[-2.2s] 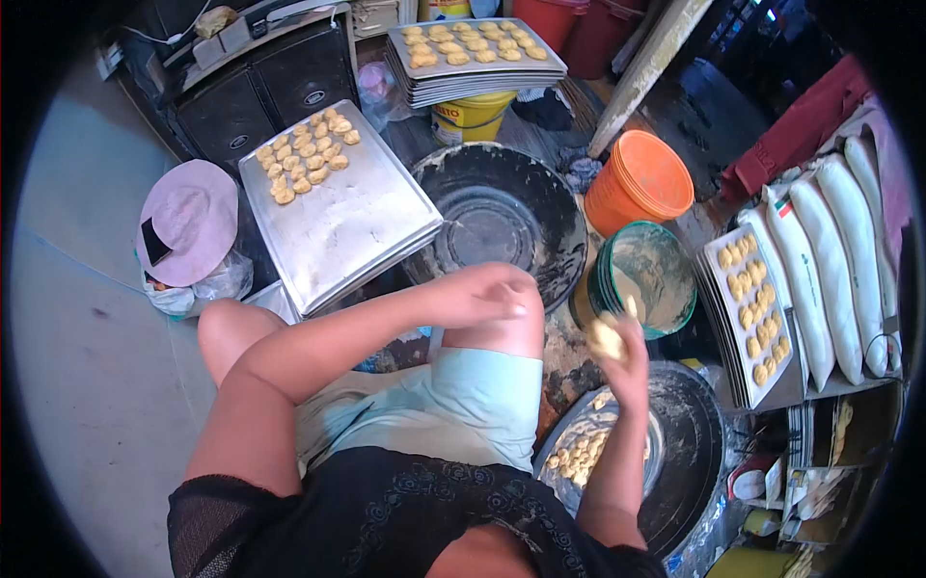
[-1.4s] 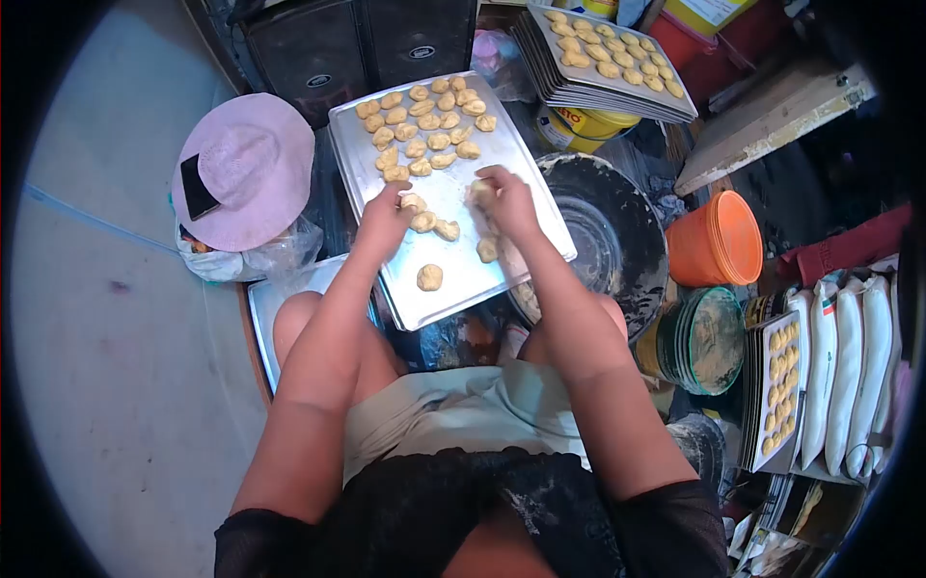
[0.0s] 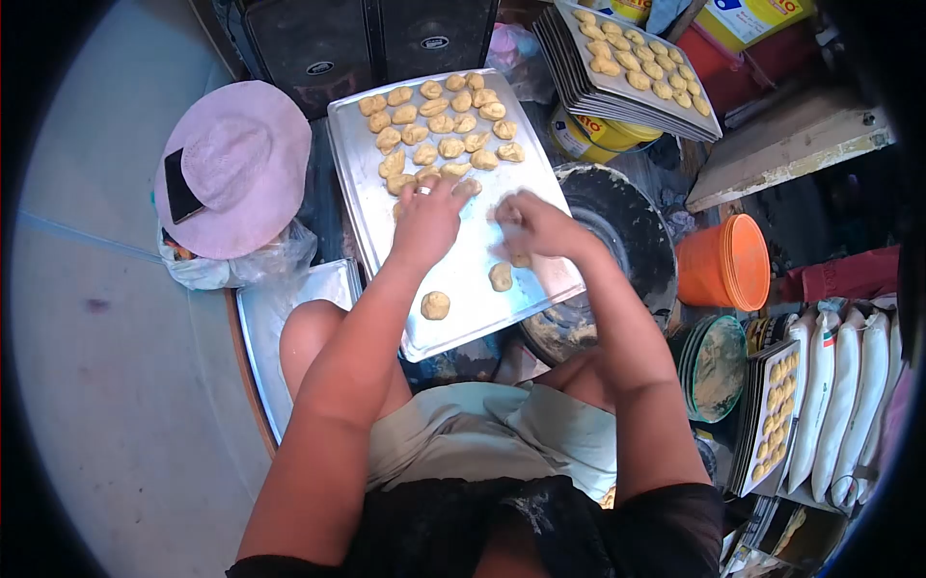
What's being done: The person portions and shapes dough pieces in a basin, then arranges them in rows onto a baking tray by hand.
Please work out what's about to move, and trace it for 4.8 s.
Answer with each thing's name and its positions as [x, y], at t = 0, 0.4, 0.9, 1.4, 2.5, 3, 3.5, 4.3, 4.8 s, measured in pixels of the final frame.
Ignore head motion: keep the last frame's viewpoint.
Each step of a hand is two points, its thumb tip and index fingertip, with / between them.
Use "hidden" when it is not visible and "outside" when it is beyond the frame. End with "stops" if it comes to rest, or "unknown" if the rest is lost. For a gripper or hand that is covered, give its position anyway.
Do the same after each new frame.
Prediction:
round dough ball: [435, 305] [435, 305] [435, 305] [439, 273] [422, 233] hidden hidden hidden hidden
round dough ball: [501, 276] [501, 276] [501, 276] [501, 276] [468, 237] hidden hidden hidden hidden
oval dough piece: [506, 215] [507, 180] [520, 179] [520, 178] [520, 178] hidden hidden hidden hidden
left hand: [451, 204]/[462, 188] [462, 205]/[470, 190] [483, 224]/[483, 209] [458, 282]/[461, 258] [422, 246]/[428, 222] [482, 267]/[494, 246] [666, 506]/[675, 503] [653, 517]/[657, 511] [681, 541]/[682, 534]
right hand: [506, 247]/[501, 216] [488, 191]/[504, 166] [521, 189]/[527, 175] [586, 253]/[584, 232] [452, 245]/[467, 217] [690, 489]/[698, 482] [592, 467]/[599, 463] [606, 503]/[605, 502] [599, 510]/[583, 506]

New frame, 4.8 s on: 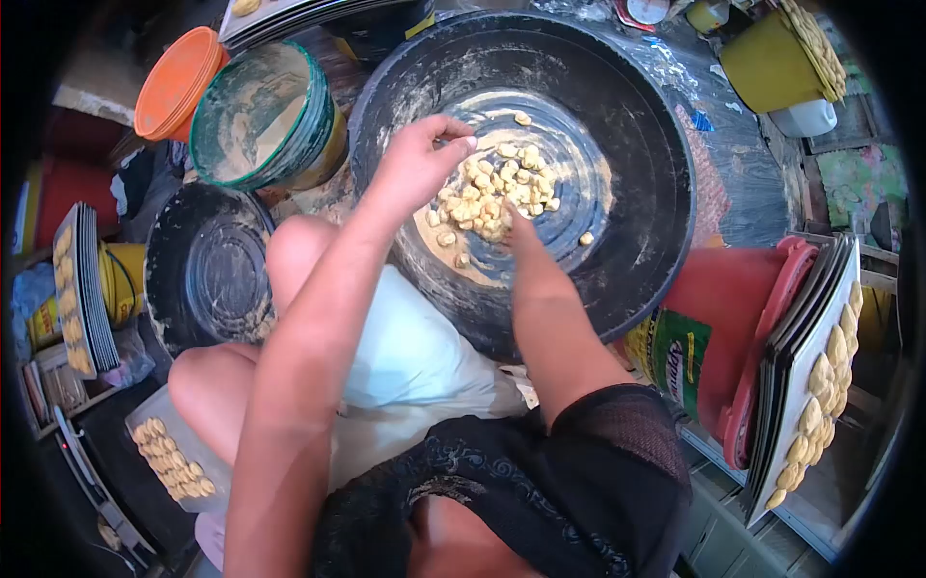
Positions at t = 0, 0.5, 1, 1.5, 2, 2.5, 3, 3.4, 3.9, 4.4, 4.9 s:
bunch of small dough pieces: [495, 195] [436, 169] [428, 141] [446, 151] [430, 168] [446, 190] [446, 180] [434, 196] [443, 157] [442, 174] [427, 177]
left hand: [471, 146]/[465, 137] [437, 145]/[420, 138] [434, 130]/[439, 130] [438, 152]/[437, 149] [417, 122]/[454, 153] [428, 192]/[425, 164] [445, 166]/[447, 165] [435, 176]/[425, 190] [442, 144]/[439, 148] [443, 149]/[454, 147] [429, 139]/[444, 155]
right hand: [505, 204]/[505, 218] [439, 179]/[432, 156] [440, 150]/[448, 131] [504, 121]/[502, 115] [429, 167]/[433, 152] [464, 204]/[478, 195] [448, 176]/[450, 162] [423, 208]/[440, 187] [450, 150]/[445, 141] [456, 146]/[455, 147] [423, 200]/[424, 172]

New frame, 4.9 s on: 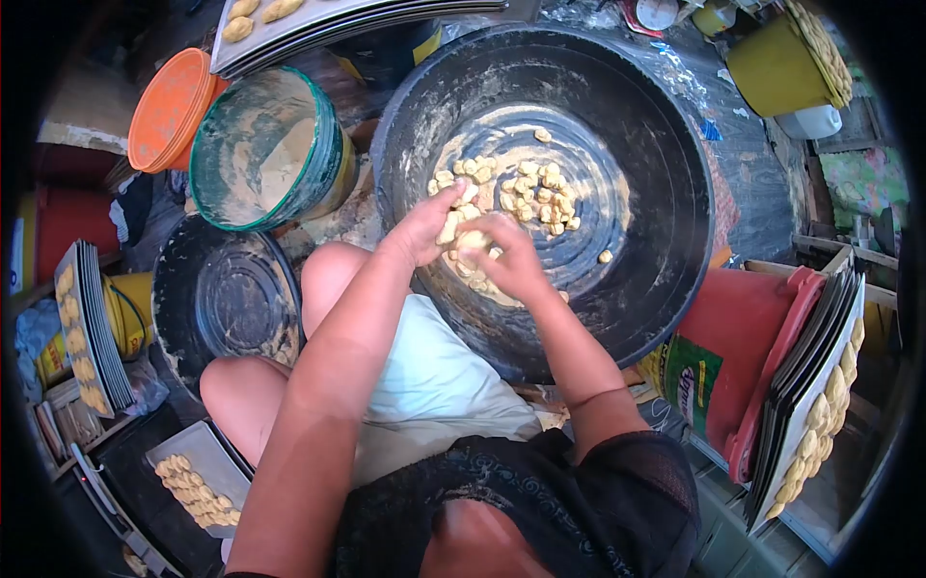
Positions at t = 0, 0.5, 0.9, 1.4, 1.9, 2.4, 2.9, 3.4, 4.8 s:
bunch of small dough pieces: [463, 224] [478, 232] [466, 239] [485, 233] [449, 199] [472, 203] [467, 209] [456, 186] [463, 223]
left hand: [464, 181]/[478, 197] [489, 214]/[495, 192] [471, 237]/[490, 188] [483, 230]/[489, 211] [433, 169]/[431, 173] [457, 183]/[456, 186] [447, 187]/[446, 179] [448, 166]/[444, 155] [455, 173]/[459, 172]
right hand: [464, 254]/[464, 224] [512, 215]/[516, 202] [497, 237]/[493, 217] [506, 218]/[503, 216] [430, 222]/[439, 204] [491, 186]/[483, 165] [475, 166]/[482, 152] [457, 176]/[457, 167] [473, 217]/[457, 200]

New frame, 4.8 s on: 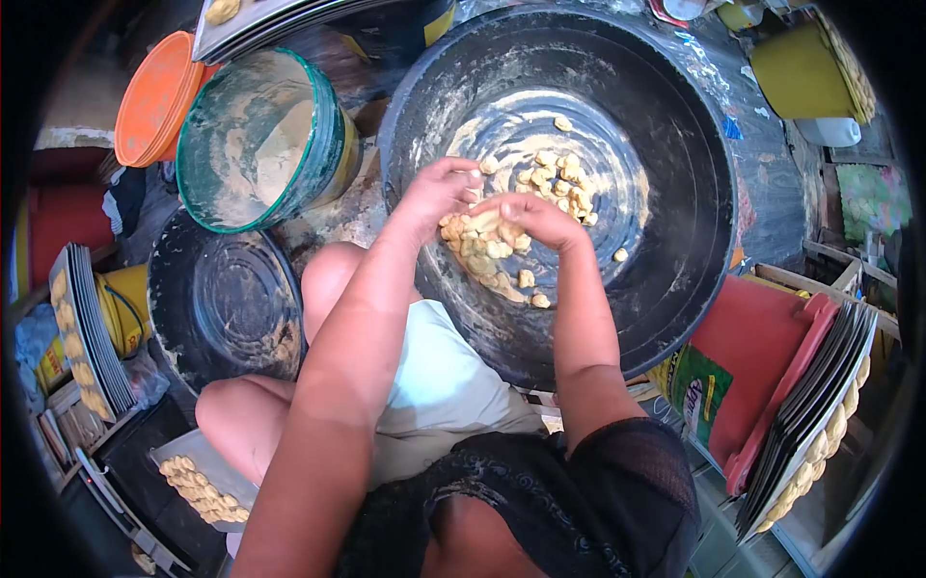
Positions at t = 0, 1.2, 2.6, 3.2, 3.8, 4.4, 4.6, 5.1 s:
bunch of small dough pieces: [482, 228] [518, 245] [493, 216] [495, 215] [501, 209] [484, 221] [497, 228] [486, 222]
left hand: [476, 173]/[479, 170] [475, 179]/[472, 179] [489, 192]/[486, 174] [471, 182]/[463, 166] [473, 168]/[476, 167] [462, 158]/[458, 165] [470, 166]/[465, 172] [486, 177]/[480, 179]
right hand: [493, 222]/[476, 202] [563, 266]/[570, 279] [498, 214]/[490, 170] [524, 183]/[541, 157] [514, 184]/[515, 186] [451, 190]/[455, 174] [575, 179]/[602, 178] [471, 211]/[475, 181]

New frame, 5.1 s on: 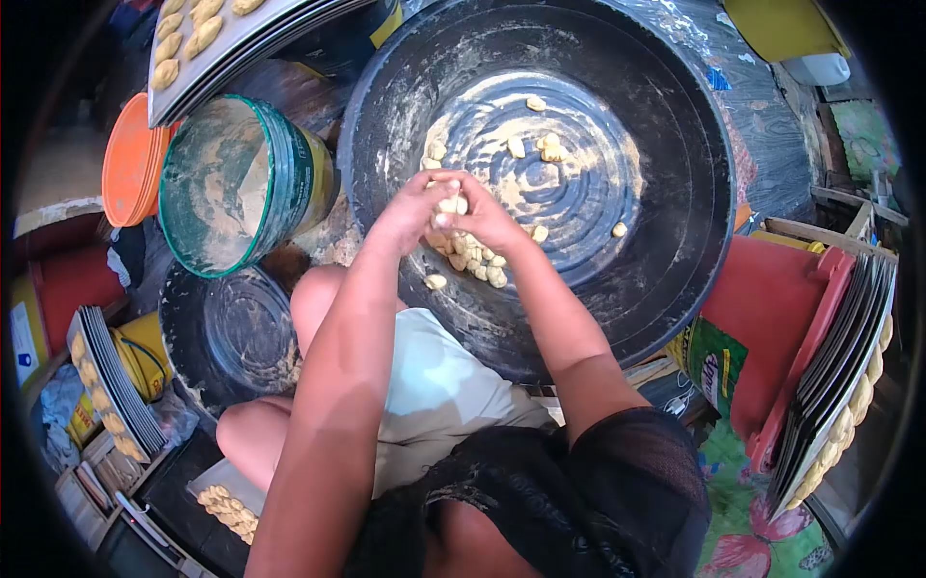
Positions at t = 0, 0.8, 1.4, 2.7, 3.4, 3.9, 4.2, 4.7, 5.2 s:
bunch of small dough pieces: [457, 224] [466, 219] [461, 210] [461, 205] [459, 198] [459, 198] [464, 214] [450, 186] [463, 205]
left hand: [449, 179]/[447, 180] [428, 155]/[435, 170] [456, 175]/[451, 167] [433, 173]/[433, 157] [427, 169]/[406, 152] [442, 177]/[438, 171] [442, 172]/[436, 167] [420, 161]/[419, 158] [433, 165]/[432, 161]
right hand: [440, 216]/[441, 183] [510, 148]/[508, 152] [461, 196]/[452, 174] [459, 176]/[458, 156] [466, 105]/[493, 96] [568, 214]/[584, 244] [461, 219]/[450, 220] [431, 149]/[451, 123] [457, 202]/[476, 181]

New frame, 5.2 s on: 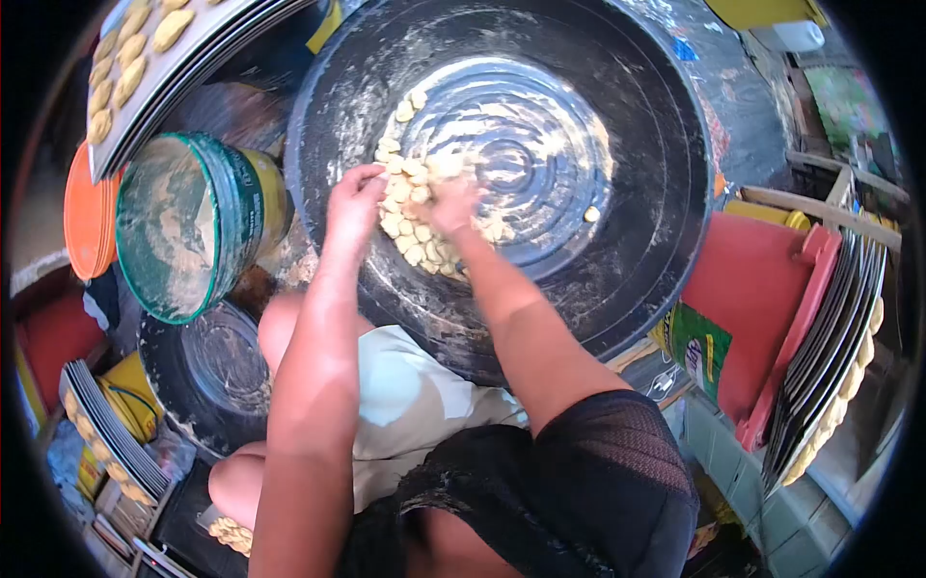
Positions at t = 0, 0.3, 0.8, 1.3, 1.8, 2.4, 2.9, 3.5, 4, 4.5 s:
bunch of small dough pieces: [422, 214] [428, 227] [420, 219] [432, 246] [426, 224] [421, 197] [415, 219] [455, 250] [438, 233] [436, 241]
left hand: [385, 177]/[384, 171] [377, 174]/[378, 169] [383, 177]/[384, 173] [371, 174]/[375, 170] [393, 189]/[391, 186] [389, 181]/[389, 177] [375, 176]/[375, 172] [405, 214]/[394, 208] [432, 221]/[418, 217] [410, 205]/[399, 197]
right hand: [418, 206]/[436, 179] [529, 203]/[541, 187] [413, 219]/[398, 188] [442, 253]/[431, 233] [411, 222]/[402, 224] [440, 135]/[458, 118] [372, 201]/[379, 177] [446, 284]/[444, 256] [427, 249]/[427, 247] [399, 257]/[406, 225]

